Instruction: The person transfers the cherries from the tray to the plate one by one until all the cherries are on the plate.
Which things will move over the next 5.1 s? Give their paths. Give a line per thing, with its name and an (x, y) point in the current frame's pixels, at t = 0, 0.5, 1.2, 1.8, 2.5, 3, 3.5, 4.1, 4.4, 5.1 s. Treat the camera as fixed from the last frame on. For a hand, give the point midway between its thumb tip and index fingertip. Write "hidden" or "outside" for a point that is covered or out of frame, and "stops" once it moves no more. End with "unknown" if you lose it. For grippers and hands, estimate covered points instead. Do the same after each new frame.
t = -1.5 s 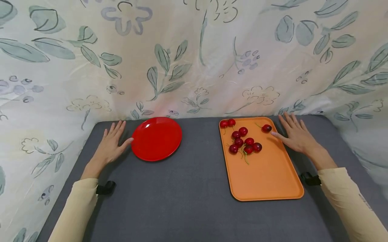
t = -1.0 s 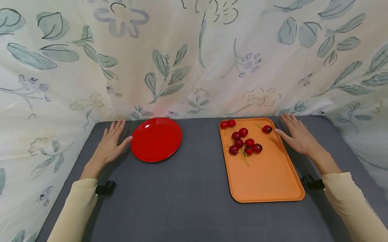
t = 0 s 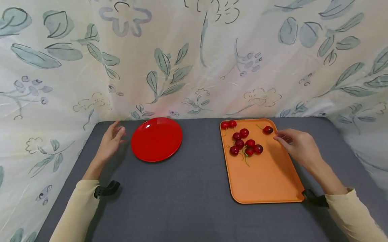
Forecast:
red cherry with stem: (249, 151) (249, 151) (249, 151) (249, 149) (246, 142) (214, 124) (179, 124) (158, 125) (151, 128) (152, 128)
left hand: (122, 124) (129, 131) (134, 139) stops
right hand: (278, 138) (261, 154) (249, 165) (253, 164) (259, 150) (226, 133) (190, 133) (166, 133) (158, 134) (158, 135)

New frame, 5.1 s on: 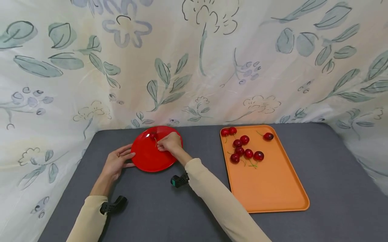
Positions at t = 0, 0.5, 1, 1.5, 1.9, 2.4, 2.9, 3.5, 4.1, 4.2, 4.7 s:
red cherry with stem: (235, 159) (235, 159) (235, 159) (235, 159) (235, 159) (235, 159) (235, 159) (233, 159) (223, 140) (221, 137) (208, 116)
right hand: (158, 142) (164, 138) (182, 150) (213, 146) (238, 146) (249, 159) (248, 164) (246, 163) (236, 145) (232, 142) (216, 125)

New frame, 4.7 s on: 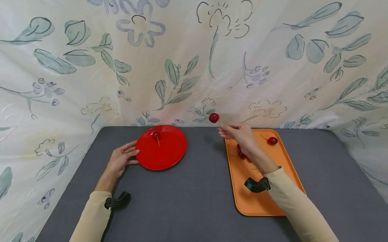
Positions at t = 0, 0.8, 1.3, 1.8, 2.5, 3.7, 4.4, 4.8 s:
red cherry with stem: (214, 118) (187, 122) (170, 127) (164, 132) (160, 134) stops
right hand: (222, 126) (194, 129) (176, 133) (170, 136) (166, 140) (181, 128) (232, 143) (252, 148)

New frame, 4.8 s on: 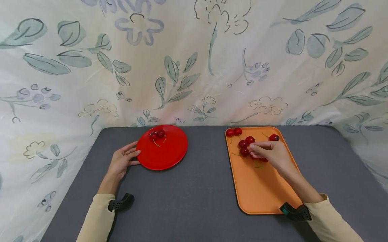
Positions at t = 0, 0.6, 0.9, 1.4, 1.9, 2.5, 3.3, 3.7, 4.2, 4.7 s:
red cherry with stem: (264, 159) (264, 159) (264, 159) (262, 155) (268, 144) (247, 132) (205, 129) (188, 129) (175, 132) (170, 132)
right hand: (253, 146) (266, 166) (265, 166) (265, 163) (270, 152) (251, 140) (208, 136) (190, 137) (176, 138) (171, 137)

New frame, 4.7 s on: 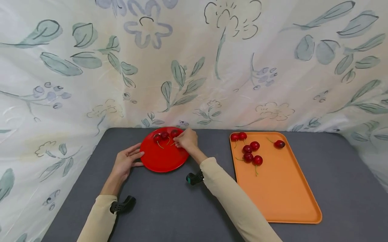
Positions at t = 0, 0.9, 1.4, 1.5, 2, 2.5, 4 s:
right hand: (175, 139) (176, 136) (185, 124) (188, 118) (219, 105) (255, 129) (261, 171)

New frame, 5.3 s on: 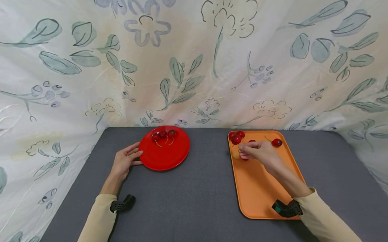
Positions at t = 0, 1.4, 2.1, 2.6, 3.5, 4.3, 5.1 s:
red cherry with stem: (236, 139) (182, 135) (178, 135) (177, 136) stops
right hand: (242, 148) (184, 140) (178, 141) (180, 140) (209, 139) (232, 161) (252, 155)

